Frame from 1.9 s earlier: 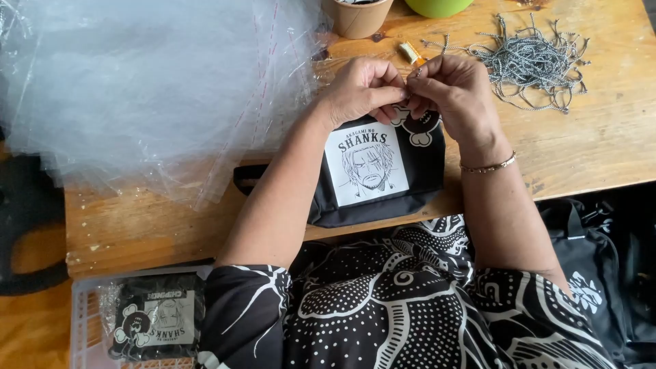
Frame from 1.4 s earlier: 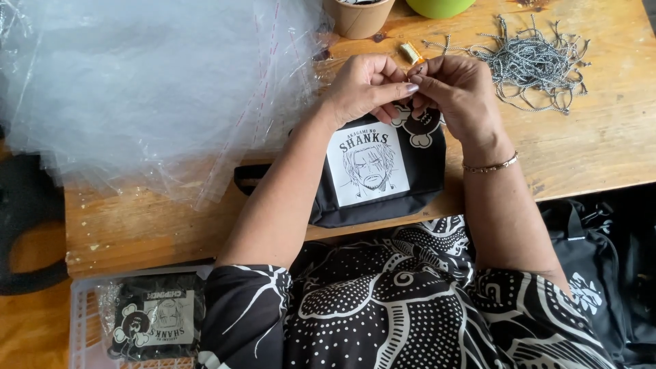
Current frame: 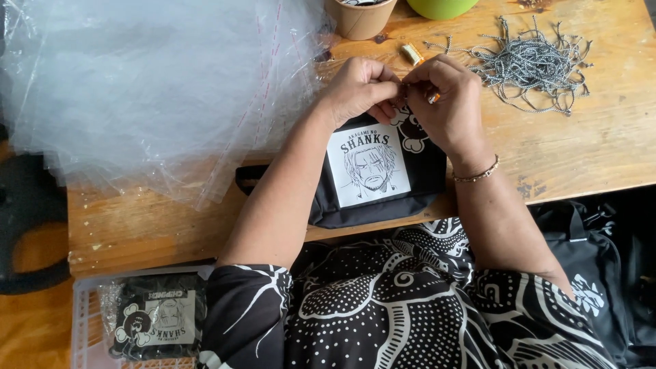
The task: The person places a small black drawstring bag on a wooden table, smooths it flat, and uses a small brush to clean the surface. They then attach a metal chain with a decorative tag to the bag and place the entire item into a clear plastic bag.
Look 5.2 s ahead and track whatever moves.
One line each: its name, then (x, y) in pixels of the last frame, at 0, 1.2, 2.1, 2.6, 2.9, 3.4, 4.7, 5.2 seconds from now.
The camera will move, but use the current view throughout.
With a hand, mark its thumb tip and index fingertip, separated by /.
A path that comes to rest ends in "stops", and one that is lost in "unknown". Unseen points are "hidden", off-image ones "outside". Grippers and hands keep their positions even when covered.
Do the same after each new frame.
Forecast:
skull and crossbones tag: (414, 127) (412, 129) (411, 125) (415, 125) (414, 120) (409, 112) (399, 128) (405, 134)
left hand: (399, 94)/(398, 94) (403, 81)/(404, 88) (407, 80)/(404, 88) (402, 117)/(394, 113) (403, 151)/(389, 77) (385, 157)/(378, 74) (374, 118)/(384, 87) (367, 97)/(386, 85)
right hand: (417, 86)/(406, 84) (411, 77)/(404, 78) (400, 108)/(404, 105) (419, 95)/(413, 87) (428, 87)/(423, 83) (398, 120)/(416, 70) (385, 117)/(390, 99) (397, 127)/(390, 128)

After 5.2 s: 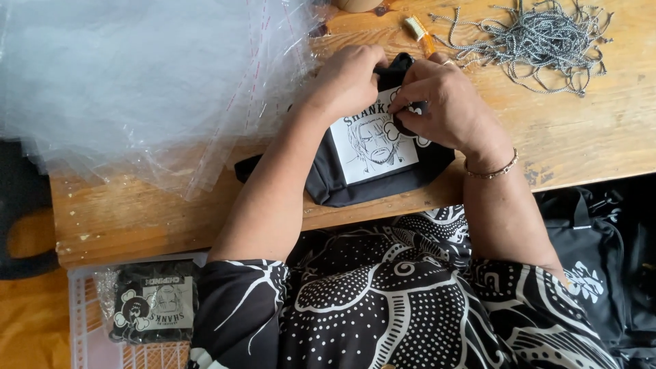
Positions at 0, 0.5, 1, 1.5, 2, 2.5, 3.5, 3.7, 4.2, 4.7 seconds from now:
black pouch with white Shanks print: (375, 139) (375, 140) (378, 144) (379, 140) (377, 146) (374, 130) (377, 125) (376, 120) (379, 115) (372, 108)
skull and crossbones tag: (408, 119) (408, 118) (412, 125) (416, 125) (412, 133) (409, 127) hidden hidden (430, 90) (430, 90)
left hand: (367, 78)/(388, 64) (373, 106)/(369, 69) (370, 95)/(370, 89) (376, 132)/(366, 94) (370, 125)/(364, 91) (374, 76)/(365, 55) (375, 79)/(383, 44) (384, 81)/(383, 35) (393, 98)/(378, 54) (378, 94)/(372, 49)
right hand: (400, 112)/(392, 112) (402, 87)/(403, 71) (389, 97)/(380, 69) (406, 85)/(411, 80) (382, 86)/(391, 84) (391, 63)/(405, 72) (402, 70)/(400, 63) (389, 56)/(398, 66) (394, 46)/(404, 21) (362, 133)/(376, 73)

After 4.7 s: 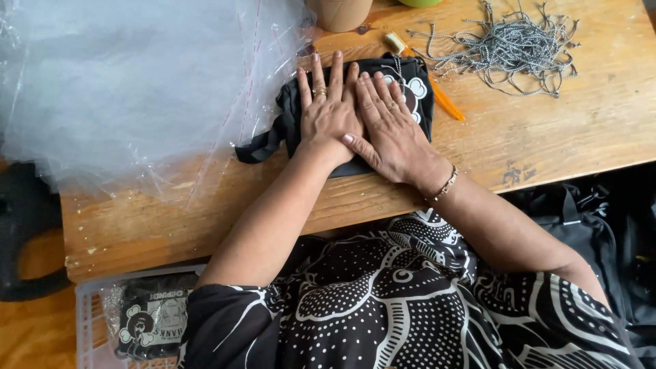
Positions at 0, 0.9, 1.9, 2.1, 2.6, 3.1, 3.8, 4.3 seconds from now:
black pouch with white Shanks print: (357, 116) (355, 113) (356, 112) (355, 112) (355, 112) (354, 113) (353, 111) (349, 103)
left hand: (363, 103)/(354, 63) (359, 82)/(347, 60) (358, 81)/(351, 57) (350, 76)/(346, 58) (359, 85)/(364, 59) (363, 89)/(361, 61) (350, 78)/(357, 59) (323, 69)/(329, 43)
right hand: (346, 139)/(357, 83) (346, 158)/(358, 110) (341, 173)/(352, 131) (334, 179)/(337, 135) (327, 174)/(327, 139) (369, 130)/(388, 88) (343, 168)/(345, 121) (322, 124)/(317, 79)

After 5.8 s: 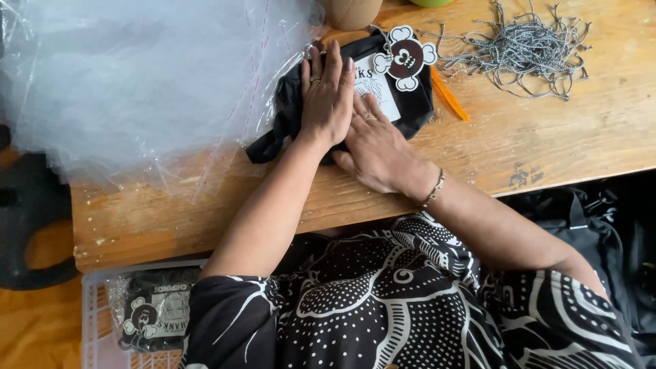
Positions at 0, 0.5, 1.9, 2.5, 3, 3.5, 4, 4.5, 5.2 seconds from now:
skull and crossbones tag: (405, 58) (405, 58) (405, 58) (405, 58) (405, 58) (405, 58) (411, 70) (375, 77) (375, 77)
left hand: (351, 66)/(335, 40) (342, 66)/(337, 42) (361, 76)/(345, 42) (379, 94)/(354, 61) (357, 79)/(338, 45) (351, 73)/(344, 46) (367, 84)/(365, 61) (370, 82)/(353, 51) (378, 94)/(353, 53)
right hand: (332, 156)/(325, 105) (333, 127)/(325, 88) (327, 106)/(330, 57) (335, 112)/(338, 66) (334, 109)/(329, 68) (348, 116)/(331, 85) (409, 62)/(429, 55) (409, 61)/(413, 71) (381, 90)/(409, 40)

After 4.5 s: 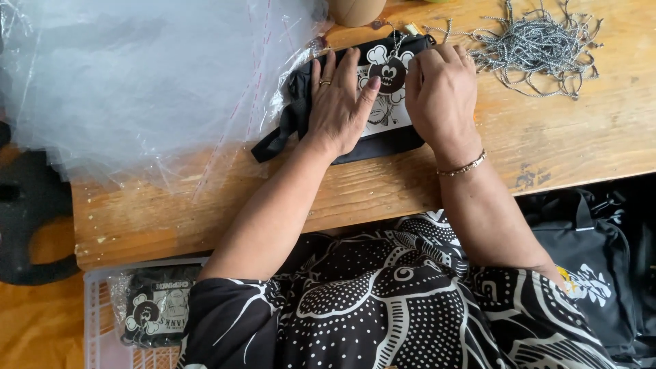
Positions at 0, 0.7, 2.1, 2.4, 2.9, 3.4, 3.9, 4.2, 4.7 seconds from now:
black pouch with white Shanks print: (368, 100) (367, 100) (364, 100) (364, 100) (364, 101) (375, 107) (377, 107) (378, 108) (381, 112)
left hand: (375, 82)/(357, 49) (382, 93)/(357, 50) (374, 82)/(348, 43) (373, 83)/(349, 46) (359, 83)/(356, 65) (352, 81)/(336, 51) (328, 64)/(322, 62) (334, 56)/(326, 65) (339, 59)/(329, 68)
right hand: (415, 59)/(419, 70) (386, 89)/(416, 37) (369, 160)/(386, 103) (399, 93)/(416, 50) (375, 95)/(375, 59) (361, 97)/(357, 67) (356, 99)/(360, 64) (352, 103)/(359, 62) (349, 102)/(355, 63)

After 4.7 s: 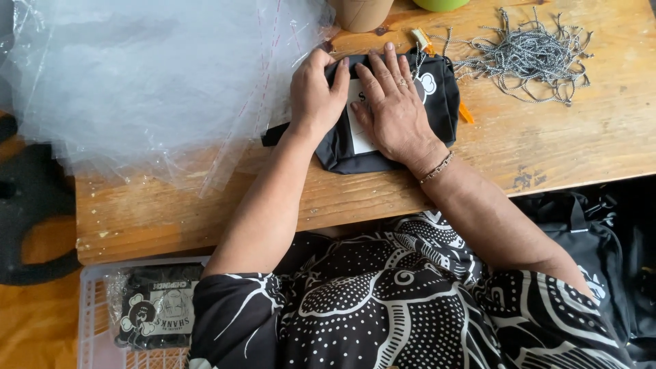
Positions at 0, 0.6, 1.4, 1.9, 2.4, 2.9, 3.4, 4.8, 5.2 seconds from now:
black pouch with white Shanks print: (383, 113) (386, 116) (387, 111) (396, 122) (403, 129) (415, 72) (395, 114) (389, 111) (388, 111)
left hand: (344, 61)/(334, 70) (342, 66)/(335, 74) (331, 68)/(335, 66) (355, 70)/(353, 71) (359, 90)/(357, 86) (283, 33)/(334, 45) (344, 58)/(332, 66) (378, 112)/(371, 75) (378, 111)/(366, 75)
right hand: (353, 103)/(360, 65) (349, 109)/(360, 67) (339, 124)/(342, 84) (359, 84)/(352, 56) (373, 84)/(382, 90) (419, 42)/(426, 36) (377, 177)/(389, 162) (376, 101)/(402, 63) (368, 98)/(396, 63)

